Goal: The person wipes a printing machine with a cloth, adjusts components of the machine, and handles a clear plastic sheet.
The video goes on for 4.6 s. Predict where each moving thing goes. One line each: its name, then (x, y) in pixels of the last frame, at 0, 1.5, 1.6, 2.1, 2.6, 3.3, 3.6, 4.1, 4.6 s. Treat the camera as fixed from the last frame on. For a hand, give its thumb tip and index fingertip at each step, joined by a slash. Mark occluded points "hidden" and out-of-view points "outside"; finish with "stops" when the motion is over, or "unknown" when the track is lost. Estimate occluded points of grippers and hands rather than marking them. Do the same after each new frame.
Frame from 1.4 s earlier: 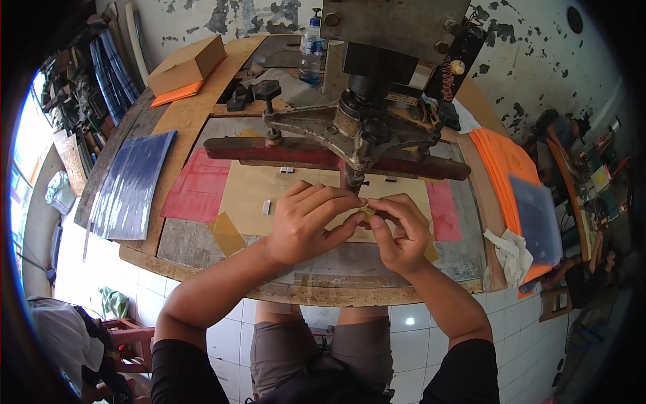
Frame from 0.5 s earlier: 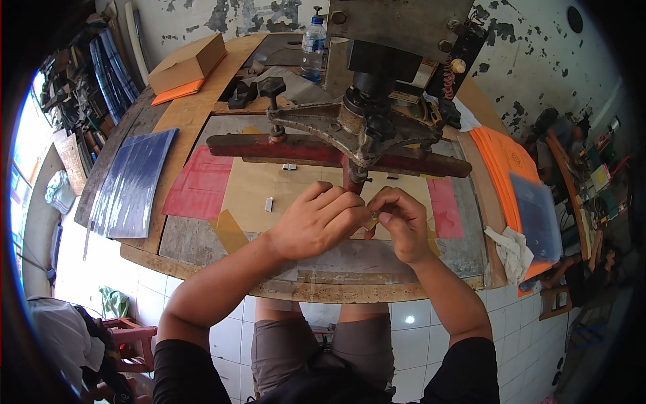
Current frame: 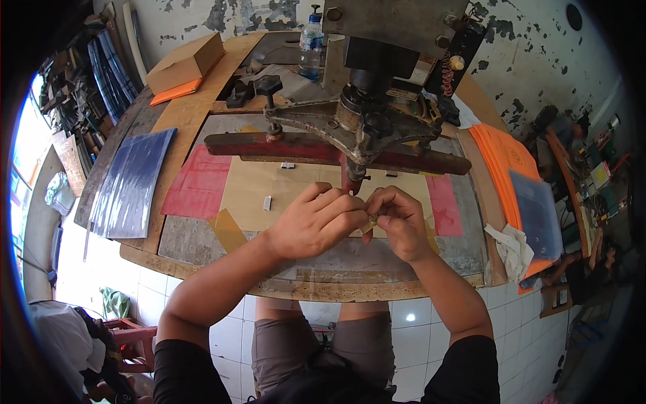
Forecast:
small yellow tape piece: (368, 224) (366, 220) (368, 221) (359, 214) (362, 208) (359, 195) (359, 196) (363, 203) (359, 194)
small gray-white block: (373, 219) (378, 216) (378, 217) (425, 179) (455, 101) hidden hidden hidden hidden
left hand: (347, 224)/(362, 216) (351, 224)/(355, 213) (352, 225)/(356, 214) (345, 211)/(344, 208) (347, 205)/(347, 202) (350, 193)/(349, 182) (349, 193)/(347, 178) (353, 204)/(347, 190) (345, 199)/(341, 186)
right hand: (379, 218)/(369, 209) (383, 220)/(378, 207) (383, 222)/(378, 209) (425, 175)/(428, 170) (463, 126)/(455, 107) (368, 199)/(365, 183) (364, 207)/(366, 197) (370, 205)/(369, 201) (361, 199)/(369, 188)

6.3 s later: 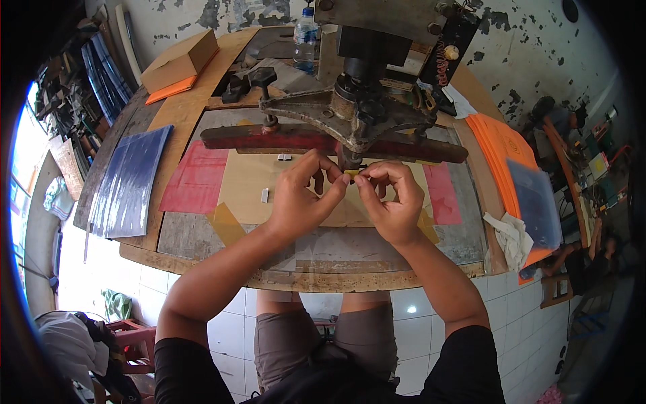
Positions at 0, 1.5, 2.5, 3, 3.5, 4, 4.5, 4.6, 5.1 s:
right hand: (358, 180)/(370, 172) (355, 176)/(370, 167) (352, 176)/(367, 165) (360, 178)/(366, 164) (355, 185)/(355, 172) (366, 184)/(358, 171) stops

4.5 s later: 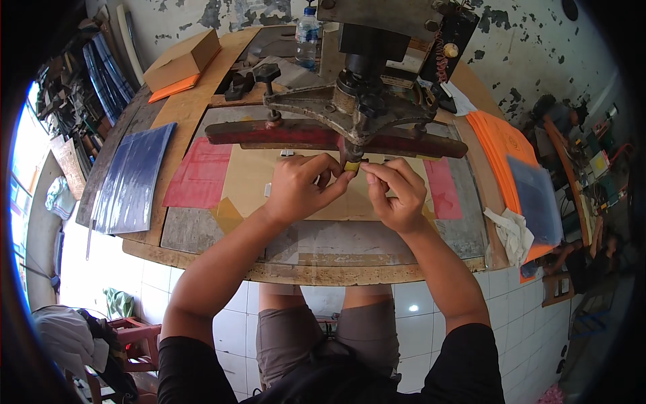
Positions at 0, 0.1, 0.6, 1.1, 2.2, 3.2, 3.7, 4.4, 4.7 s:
right hand: (368, 174)/(364, 165) (368, 173)/(364, 164) (366, 174)/(363, 165) (365, 177)/(361, 169) (358, 174)/(365, 170) stops

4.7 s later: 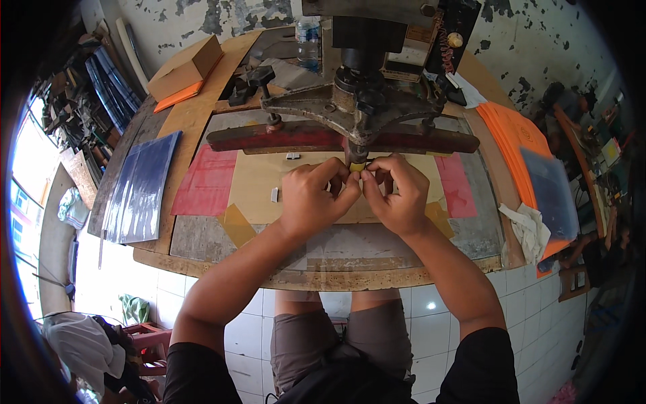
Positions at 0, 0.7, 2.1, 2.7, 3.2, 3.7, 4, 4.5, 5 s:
small yellow tape piece: (357, 167) (364, 165) (356, 207) stops
clear plastic sheet: (357, 248) (357, 248) (357, 248) (340, 255) (338, 257) (344, 248) (339, 247) (348, 245) (345, 245)
left hand: (350, 175)/(340, 180) (345, 176)/(336, 182) (323, 170)/(312, 177) (286, 280)/(268, 253) (289, 285)/(269, 254) (291, 255)/(286, 228) (292, 258)/(284, 230) stops
right hand: (363, 172)/(372, 169) (361, 172)/(371, 168) (374, 169)/(380, 172) (396, 283)/(408, 233) (398, 278)/(409, 231) (413, 258)/(419, 224) (410, 263)/(420, 229) stops

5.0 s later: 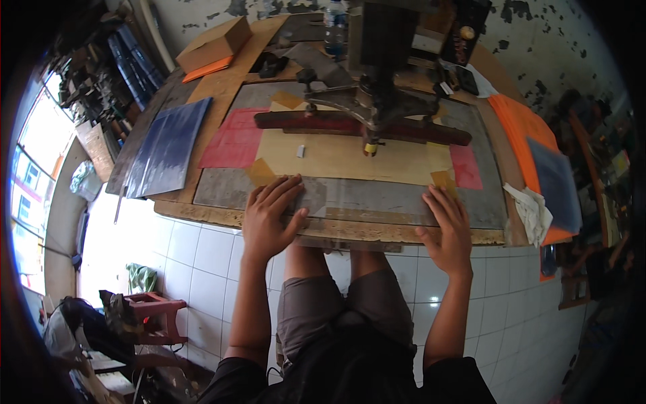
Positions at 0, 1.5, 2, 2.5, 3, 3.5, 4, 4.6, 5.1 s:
left hand: (305, 211)/(299, 186) (296, 239)/(265, 230) unknown
right hand: (414, 227)/(428, 196) (434, 234)/(425, 212) (433, 233)/(425, 212) stops

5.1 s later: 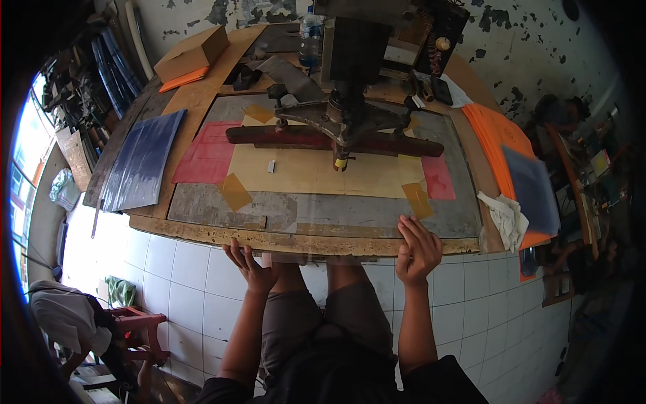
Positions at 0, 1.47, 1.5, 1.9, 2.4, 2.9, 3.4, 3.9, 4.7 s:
clear plastic sheet: (323, 212) (328, 210) (328, 208) (341, 196) (351, 230) (353, 233) (346, 234) stops
white cloth: (505, 218) (505, 218) (505, 218) (505, 218) (499, 214) (433, 198) (374, 211) (417, 180) (424, 183)
left hand: (273, 252)/(244, 244) (273, 216)/(272, 194) (286, 207)/(285, 183) (307, 195)/(308, 170) (328, 267)/(317, 235) (351, 268)/(343, 230) (333, 271)/(329, 239) (333, 270)/(333, 241) (334, 268)/(335, 240)
right hand: (405, 241)/(400, 224) (398, 284)/(398, 265) (402, 272)/(402, 252) (396, 190)/(396, 174) (495, 217)/(504, 198) (449, 203)/(452, 181) (381, 232)/(375, 207) (414, 195)/(415, 175) (434, 197)/(428, 180)

